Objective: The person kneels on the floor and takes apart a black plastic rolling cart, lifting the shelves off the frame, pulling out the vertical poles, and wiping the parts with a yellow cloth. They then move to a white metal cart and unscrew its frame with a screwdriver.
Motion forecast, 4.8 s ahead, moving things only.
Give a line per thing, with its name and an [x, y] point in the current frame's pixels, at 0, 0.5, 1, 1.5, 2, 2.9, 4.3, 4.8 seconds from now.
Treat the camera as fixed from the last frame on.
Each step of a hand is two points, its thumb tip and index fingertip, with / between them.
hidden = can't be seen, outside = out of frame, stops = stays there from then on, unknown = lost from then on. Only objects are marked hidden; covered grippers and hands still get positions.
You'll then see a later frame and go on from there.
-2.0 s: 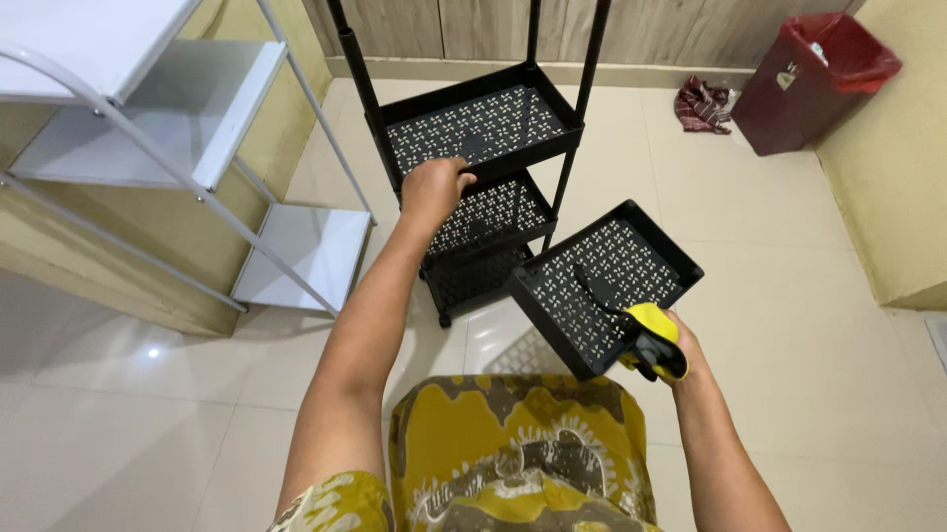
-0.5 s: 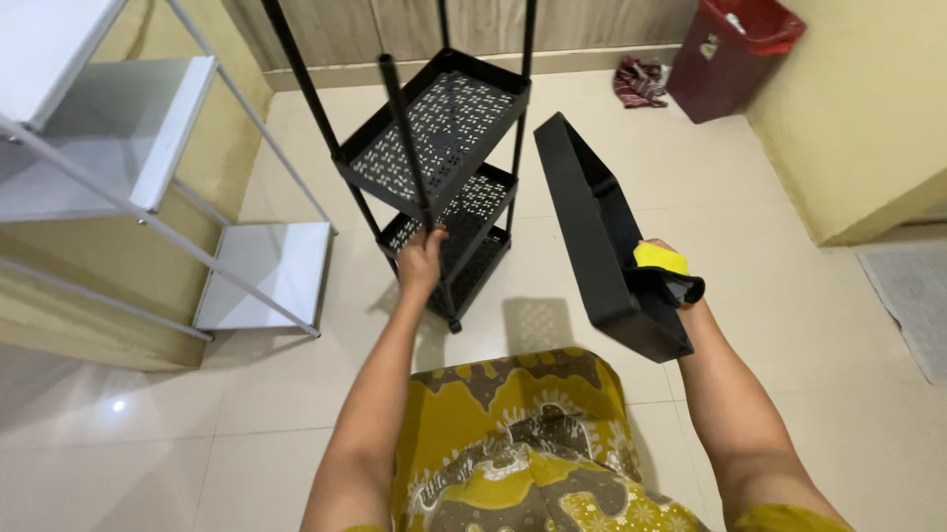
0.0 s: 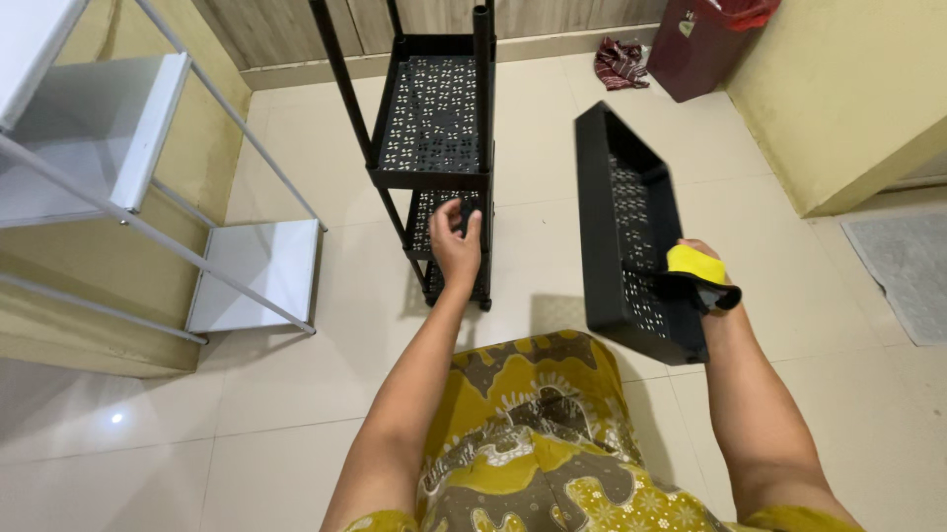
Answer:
black plastic rolling cart: [441, 174] [436, 171] [482, 179] [476, 173] [447, 187] [452, 189] outside outside
black perforated shelf tray: [636, 236] [664, 232] [659, 226] [644, 254] [615, 246] [612, 233] [448, 85] outside
yellow cloth with black trim: [700, 275] [720, 283] [715, 283] [703, 303] [672, 293] [678, 277] [512, 82] outside
left hand: [480, 215]/[458, 201] [429, 171]/[355, 145] [529, 194]/[518, 146] [501, 152]/[500, 114] [434, 155]/[427, 141] [442, 173]/[449, 156] [343, 45]/[367, 39] outside
right hand: [678, 233]/[674, 243] [707, 256]/[696, 258] [705, 252]/[688, 257] [703, 269]/[683, 276] [671, 263]/[652, 271] [673, 239]/[656, 238] [487, 39]/[470, 42] outside

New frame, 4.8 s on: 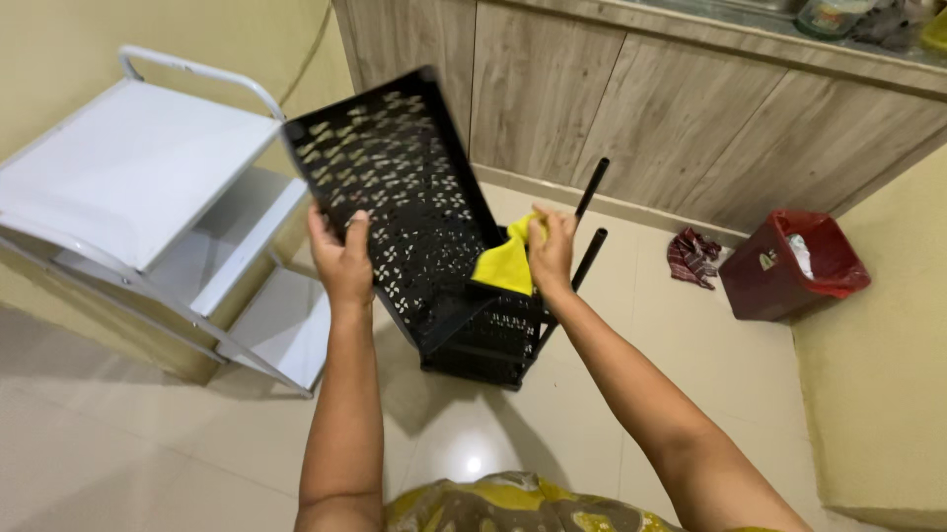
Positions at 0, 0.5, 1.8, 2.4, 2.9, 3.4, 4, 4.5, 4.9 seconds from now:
black plastic rolling cart: [496, 318] [496, 318] [496, 318] [496, 318] [496, 318] [471, 312] [469, 305] [454, 305] [459, 312]
black perforated shelf tray: [402, 214] [433, 133] [524, 167] [513, 162] [515, 167] [506, 207] [512, 204] [497, 206] [499, 208]
yellow cloth with black trim: [509, 262] [500, 307] stops
left hand: [361, 214]/[333, 190] [394, 169]/[357, 168] [383, 176]/[398, 182] [379, 177]/[395, 180] [377, 166]/[398, 179] [410, 176]/[412, 162] [409, 182]/[416, 165] [403, 178]/[408, 161] [399, 174]/[408, 167]
right hand: [536, 220]/[540, 205] [528, 187]/[571, 137] [626, 187]/[633, 145] [623, 178]/[631, 143] [620, 190]/[628, 157] [615, 212]/[614, 175] [564, 168]/[569, 98] [485, 156]/[470, 146] [489, 155]/[471, 146]

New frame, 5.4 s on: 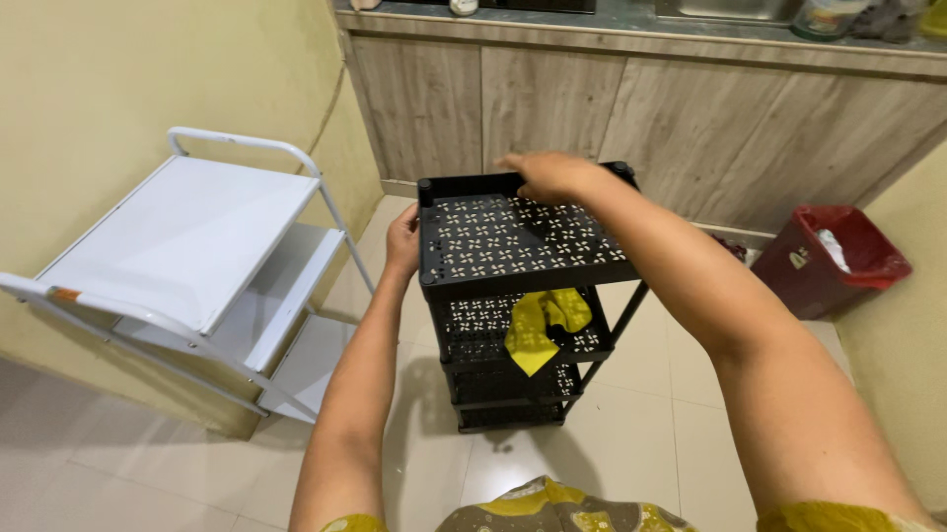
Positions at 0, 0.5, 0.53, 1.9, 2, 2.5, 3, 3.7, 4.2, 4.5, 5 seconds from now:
left hand: [431, 214]/[435, 204] [431, 219]/[434, 204] [430, 218]/[434, 205] [415, 208]/[430, 214] [413, 207]/[428, 213] [432, 218]/[435, 201] [435, 218]/[440, 204] [547, 206]/[562, 163] [577, 183]/[612, 173] [568, 190]/[612, 170] [450, 202]/[435, 156]
right hand: [523, 189]/[505, 164] [652, 195]/[630, 166] [645, 201]/[628, 168] [612, 198]/[613, 176] [614, 196]/[609, 173] [626, 190]/[608, 170] [634, 195]/[606, 167] [619, 213]/[617, 202] [622, 211]/[622, 206] [644, 190]/[643, 164] [623, 189]/[606, 163]

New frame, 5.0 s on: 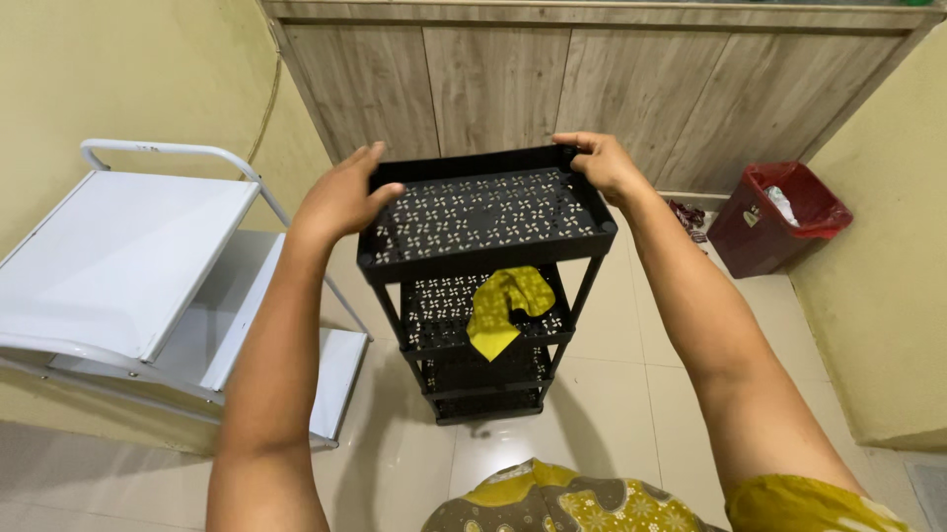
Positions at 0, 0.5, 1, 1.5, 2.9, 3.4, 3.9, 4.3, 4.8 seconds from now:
left hand: [399, 190]/[380, 144] [369, 194]/[364, 165] [378, 170]/[350, 134] [429, 142]/[395, 102] [413, 189]/[377, 136] [396, 203]/[345, 157] [356, 245]/[385, 253] [345, 263]/[385, 260] [414, 323]/[399, 303]
right hand: [574, 166]/[556, 140] [558, 60]/[577, 91] [536, 133]/[538, 118] [552, 126]/[555, 101] [567, 162]/[561, 128] [536, 194]/[556, 138] [590, 222]/[587, 187] [611, 218]/[601, 182] [503, 329]/[509, 287]

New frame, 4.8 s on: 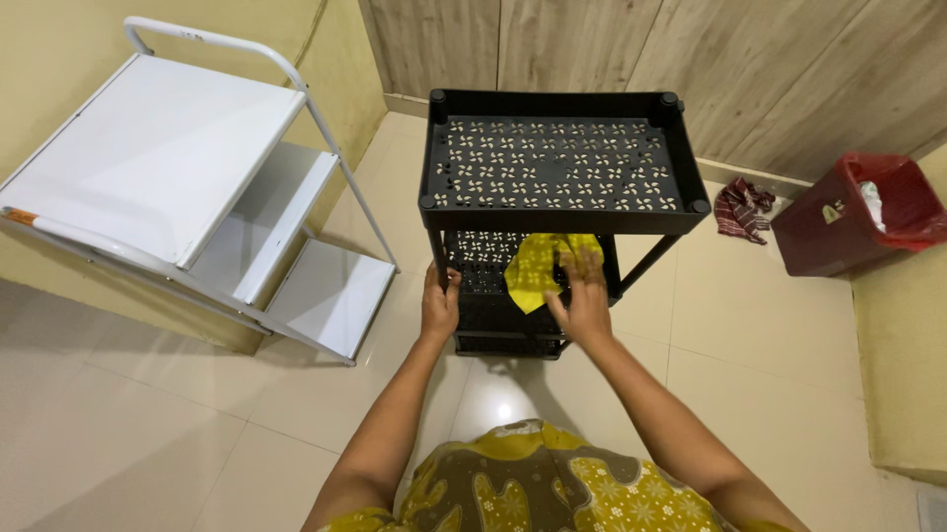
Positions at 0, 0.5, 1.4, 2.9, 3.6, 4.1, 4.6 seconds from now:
black plastic rolling cart: [530, 266] [538, 265] [552, 257] [528, 329] [755, 391] [925, 447] outside
black perforated shelf tray: [558, 163] [565, 157] [597, 144] [579, 271] outside outside outside
yellow cloth with black trim: [547, 267] [480, 269] [540, 386] [543, 475] outside outside outside
left hand: [458, 276]/[446, 252] [467, 285]/[454, 257] [476, 326]/[474, 319] [437, 373]/[434, 366] [643, 415]/[635, 369] [791, 513]/[797, 467] [853, 483]/[850, 439]
right hand: [548, 297]/[564, 255] [499, 300]/[487, 282] [558, 350]/[559, 356] [579, 417]/[584, 416] [758, 528]/[763, 526] outside outside

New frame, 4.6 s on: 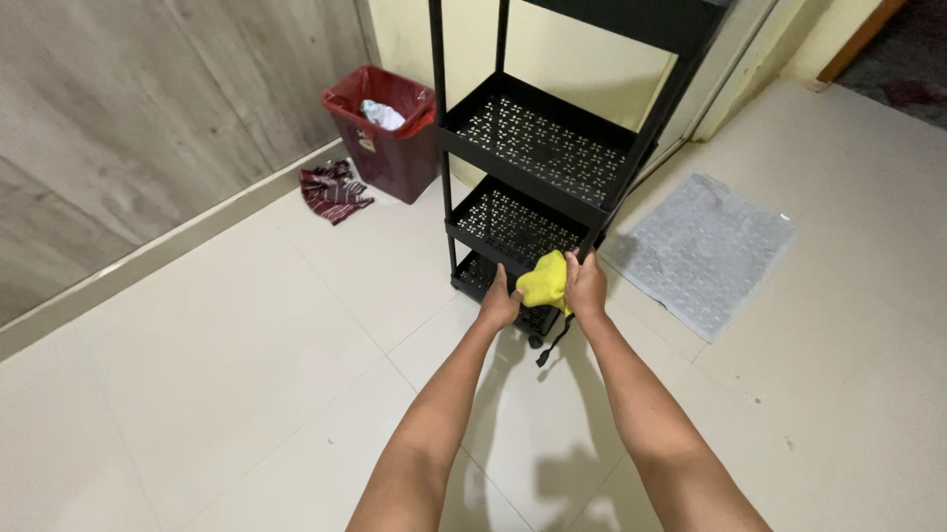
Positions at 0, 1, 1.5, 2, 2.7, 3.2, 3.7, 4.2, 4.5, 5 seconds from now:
black plastic rolling cart: [540, 163] [481, 339] stops
black perforated shelf tray: [636, 18] outside hidden hidden hidden hidden hidden hidden hidden hidden
yellow cloth with black trim: [545, 282] [520, 302] outside outside outside outside outside outside outside outside
left hand: [522, 290]/[496, 263] [464, 329]/[432, 309] [334, 494]/[309, 474] outside outside outside outside outside outside outside
right hand: [569, 255]/[577, 252] [540, 279]/[567, 259] [375, 492]/[376, 473] outside outside outside outside outside outside outside

